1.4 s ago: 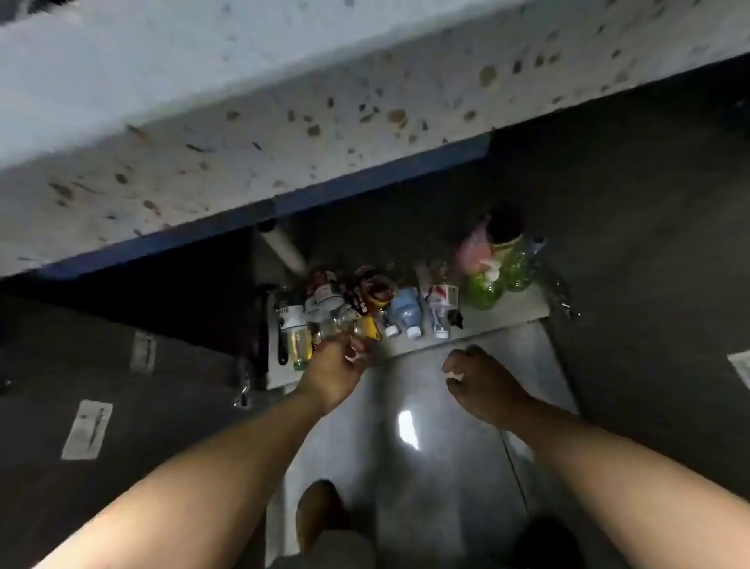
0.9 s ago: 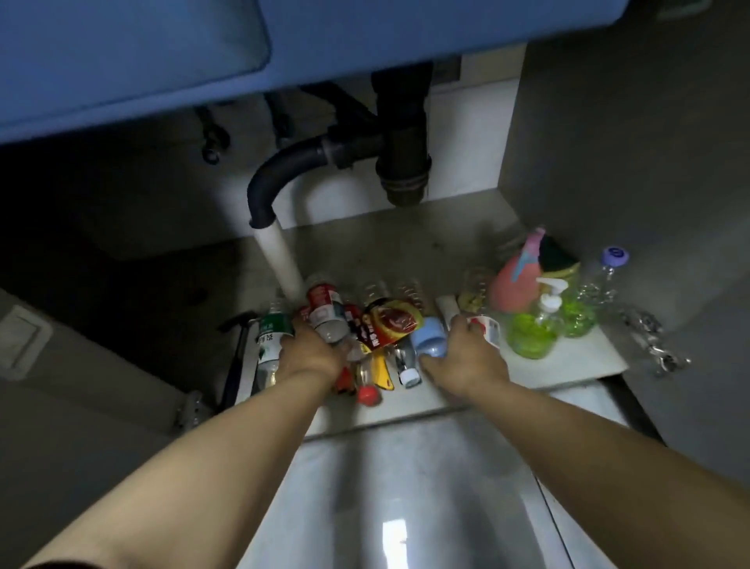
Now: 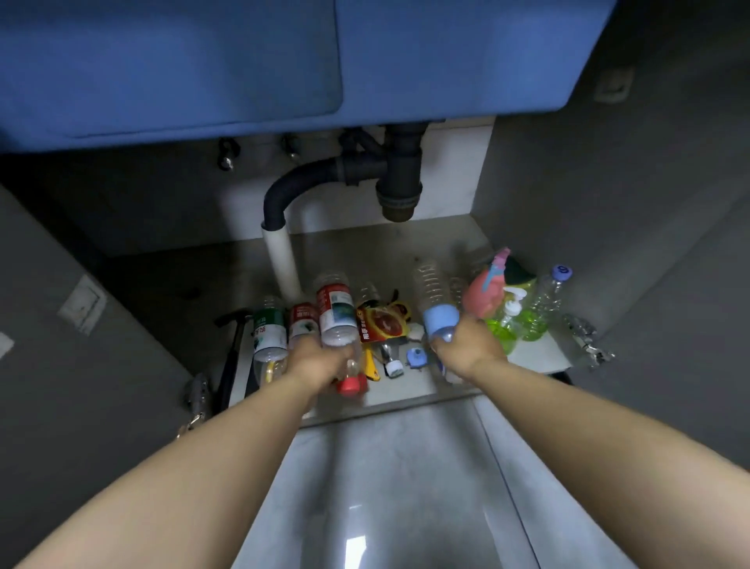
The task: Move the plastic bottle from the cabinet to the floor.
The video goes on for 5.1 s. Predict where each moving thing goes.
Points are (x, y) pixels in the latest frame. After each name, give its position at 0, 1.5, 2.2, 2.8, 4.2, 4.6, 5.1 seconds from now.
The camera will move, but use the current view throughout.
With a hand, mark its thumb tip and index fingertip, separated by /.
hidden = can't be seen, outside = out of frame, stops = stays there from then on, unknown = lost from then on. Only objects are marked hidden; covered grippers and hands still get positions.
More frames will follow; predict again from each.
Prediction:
clear bottle with red label and red cap: (340, 326) (512, 448) (565, 426) stops
clear bottle with light blue label: (438, 311) (596, 446) stops
clear bottle with red label and red cap: (355, 344) (355, 344) (355, 344) (355, 344) (494, 436) (486, 445) (515, 452)
clear bottle with white-red label and white cap: (460, 333) (460, 333) (460, 333) (460, 333) (540, 452) (529, 450) (539, 433)
left hand: (354, 348)/(340, 343) (529, 481)/(510, 460) (461, 476)/(469, 459) (426, 385)/(434, 372) (482, 484)/(472, 429) (499, 469)/(477, 436) (527, 474)/(500, 433)
right hand: (435, 337)/(460, 324) (538, 471)/(546, 452) (581, 499)/(569, 438) (488, 399)/(492, 377) (533, 476)/(558, 443) (553, 502)/(541, 450) (538, 499)/(537, 434)

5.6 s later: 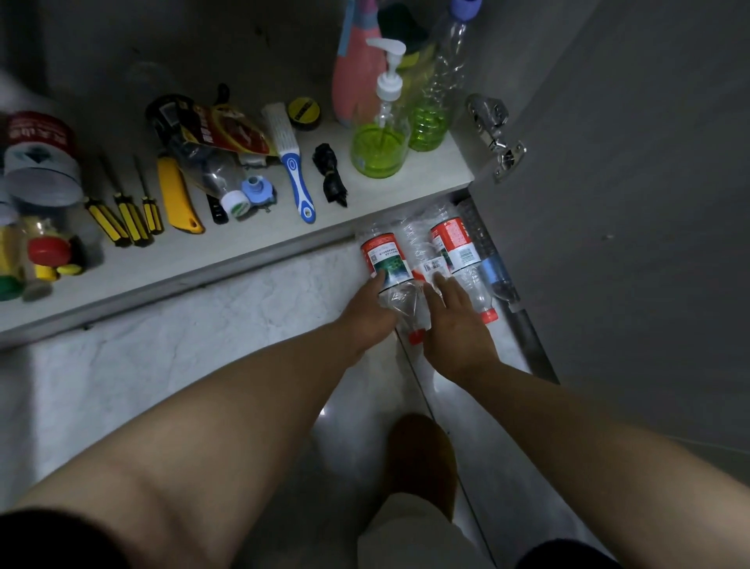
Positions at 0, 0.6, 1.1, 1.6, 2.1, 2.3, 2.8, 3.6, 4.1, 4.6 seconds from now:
clear bottle with red label and red cap: (393, 277) (373, 265) stops
clear bottle with green-white label and green cap: (5, 241) (5, 241) outside outside (257, 298) (287, 332) (314, 303) (319, 300) (316, 308) (316, 308)
clear bottle with red label and red cap: (43, 180) (43, 180) (43, 180) (32, 161) (336, 296) (354, 308) (347, 286) (353, 284) (348, 294) (348, 294)
left hand: (398, 316)/(383, 267) (154, 248)/(174, 243) outside outside (256, 331)/(245, 279) (292, 353)/(280, 323) (325, 313)/(307, 292) (323, 333)/(316, 288) (263, 255)/(272, 245) (230, 148)/(163, 98)
right hand: (416, 338)/(427, 279) (332, 263)/(314, 258) (20, 219)/(96, 156) (16, 213)/(69, 164) (339, 355)/(338, 300) (352, 358)/(366, 306) (356, 330)/(361, 274) (357, 360)/(349, 302) (326, 296)/(311, 269) (236, 151)/(231, 94)

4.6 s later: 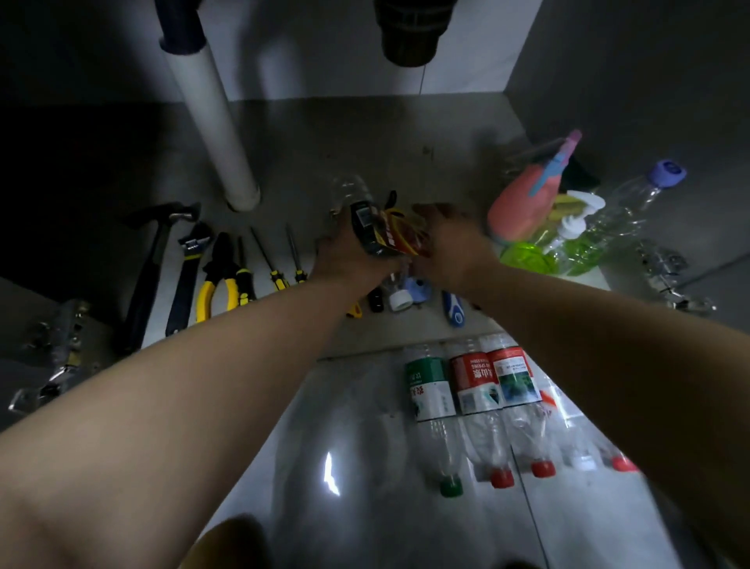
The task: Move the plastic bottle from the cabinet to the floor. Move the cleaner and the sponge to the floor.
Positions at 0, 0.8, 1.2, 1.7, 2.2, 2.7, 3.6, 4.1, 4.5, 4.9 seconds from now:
clear bottle with dark green label and white cap: (373, 238) (396, 369) (381, 458) (406, 422) (407, 417) (407, 419) (410, 435) stops
red and yellow packet: (404, 233) (473, 349) (494, 437) (505, 431) (543, 383) (535, 376) (551, 384) stops
blue-capped bottle of green liquid: (615, 223) (615, 223) (615, 223) (615, 223) (615, 223) (615, 223) (612, 232) (662, 321) (666, 407) (666, 414)
pump bottle of green soap: (539, 252) (539, 252) (539, 252) (539, 252) (539, 252) (539, 252) (539, 252) (544, 263) (539, 254) (556, 269)
left hand: (409, 253)/(359, 203) (391, 424)/(381, 346) (392, 529)/(366, 425) (418, 455)/(405, 386) (420, 446)/(415, 392) (408, 437)/(411, 388) (519, 294)/(534, 272) (559, 300)/(548, 249) (585, 246)/(564, 216) (601, 233)/(588, 227)
right hand: (412, 256)/(417, 208) (475, 394)/(495, 333) (500, 501)/(512, 428) (509, 475)/(521, 410) (554, 430)/(565, 371) (551, 430)/(540, 382) (665, 186)/(662, 168) (730, 280)/(728, 264) (719, 371)/(714, 358) (721, 398)/(720, 384)

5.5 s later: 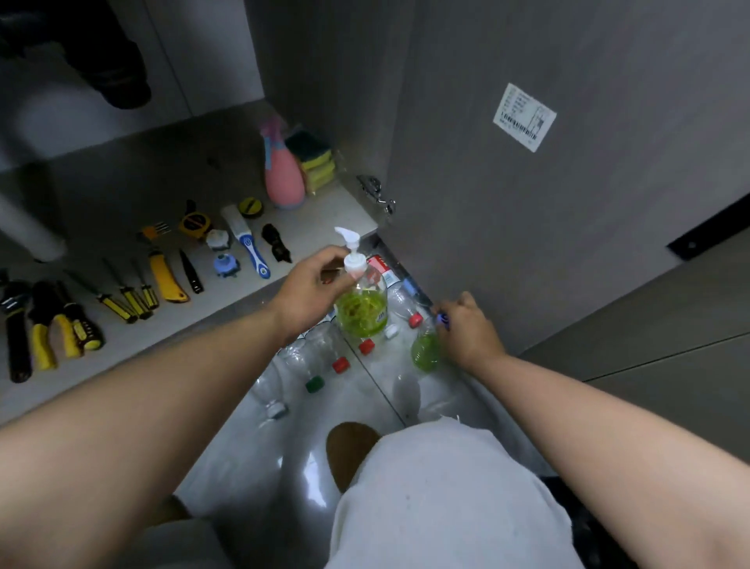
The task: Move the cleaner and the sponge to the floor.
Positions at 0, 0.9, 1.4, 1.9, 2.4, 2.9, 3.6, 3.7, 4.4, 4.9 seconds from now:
pump bottle of green soap: (361, 302) (369, 337) (378, 346) (395, 362) stops
pink spray bottle: (282, 171) (282, 171) (282, 171) (282, 171) (282, 171) (282, 171) (277, 202) (281, 218) (431, 353) (457, 374)
left hand: (361, 274)/(360, 266) (371, 313)/(370, 296) (382, 325)/(383, 308) (356, 340)/(360, 325) (324, 324)/(326, 313) (242, 239)/(249, 233) (260, 236)/(222, 195) (278, 237)/(235, 187) (444, 397)/(446, 327) (408, 372)/(405, 324)
right hand: (440, 324)/(433, 316) (444, 317)/(439, 314) (373, 321)/(378, 299) (400, 350)/(399, 350) (412, 353)/(403, 348) (289, 200)/(286, 159) (278, 139)/(259, 130) (284, 150)/(269, 130) (453, 339)/(456, 318) (472, 355)/(488, 350)

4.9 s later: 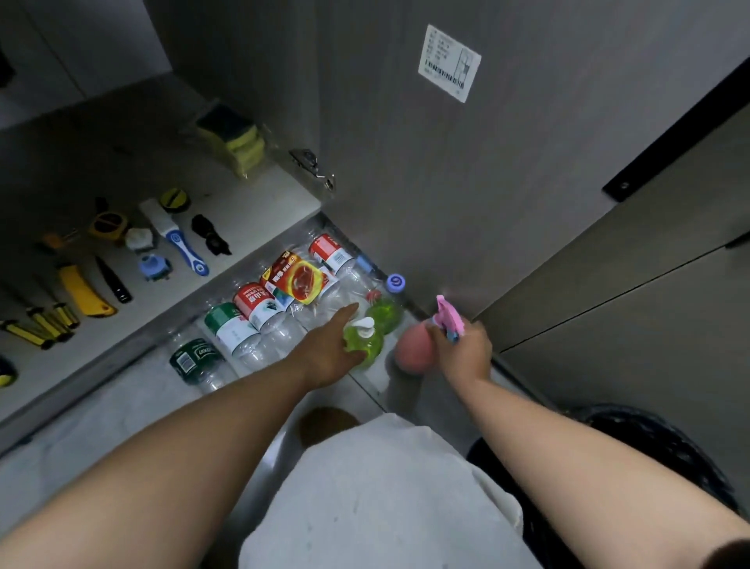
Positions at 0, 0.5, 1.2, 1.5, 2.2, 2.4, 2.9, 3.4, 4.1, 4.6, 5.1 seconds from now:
bagged yellow-green sponges: (231, 138) (231, 138) (231, 138) (231, 138) (232, 142) (239, 146) (173, 143) outside outside outside outside
left hand: (369, 353)/(360, 304) (367, 348)/(356, 310) (281, 328)/(285, 306) (167, 269)/(176, 256) (136, 246)/(143, 236) (138, 249)/(142, 237) (167, 184)/(166, 185) outside outside outside outside
right hand: (431, 324)/(446, 317) (419, 336)/(427, 318) (351, 345)/(343, 342) (264, 233)/(253, 215) (223, 181)/(235, 123) (249, 175)/(258, 131) (205, 183)/(187, 132) outside outside outside outside

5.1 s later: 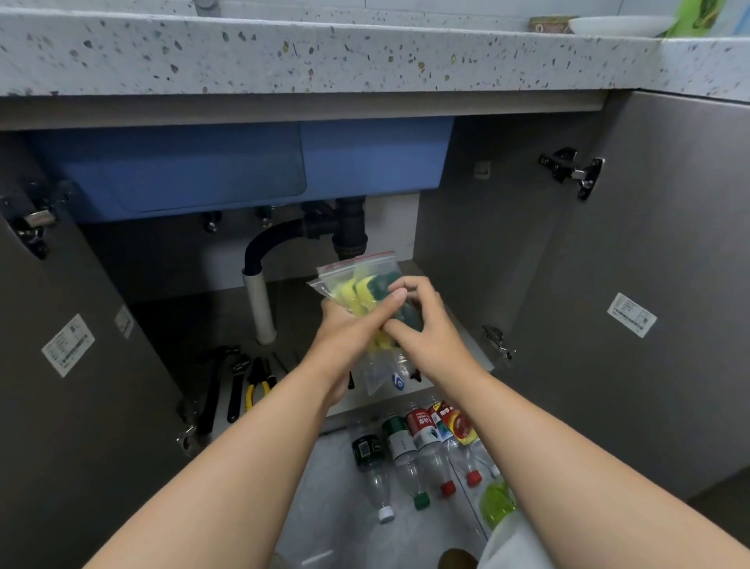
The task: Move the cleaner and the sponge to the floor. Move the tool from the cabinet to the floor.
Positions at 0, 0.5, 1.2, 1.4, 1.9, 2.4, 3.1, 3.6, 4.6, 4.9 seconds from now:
bagged yellow-green sponges: (370, 303) (441, 356) (474, 549) (474, 546) (478, 541) (478, 541) (478, 541) (478, 541) hidden hidden
small black bundled cord: (412, 366) (412, 366) (412, 366) (412, 366) (412, 366) (407, 360) (330, 361) (332, 399) (279, 458) (286, 455)
yellow and black tape roll: (396, 335) (396, 335) (396, 335) (396, 335) (396, 335) (396, 335) (396, 334) (415, 368) (325, 466) (331, 446)
left hand: (407, 294)/(373, 289) (460, 343)/(453, 343) (398, 449)/(400, 450) (399, 453)/(401, 451) (364, 421)/(363, 417) (355, 380)/(363, 376) (329, 359)/(331, 352) (328, 400)/(332, 394) (262, 488)/(271, 462) (277, 491)/(280, 464)
right hand: (383, 321)/(388, 290) (453, 359)/(448, 349) (477, 539)/(481, 541) (474, 528)/(508, 536) (436, 463)/(439, 471) (410, 380)/(407, 372) (385, 350)/(390, 331) (405, 376)/(409, 356) (326, 504)/(316, 479) (329, 501)/(326, 452)

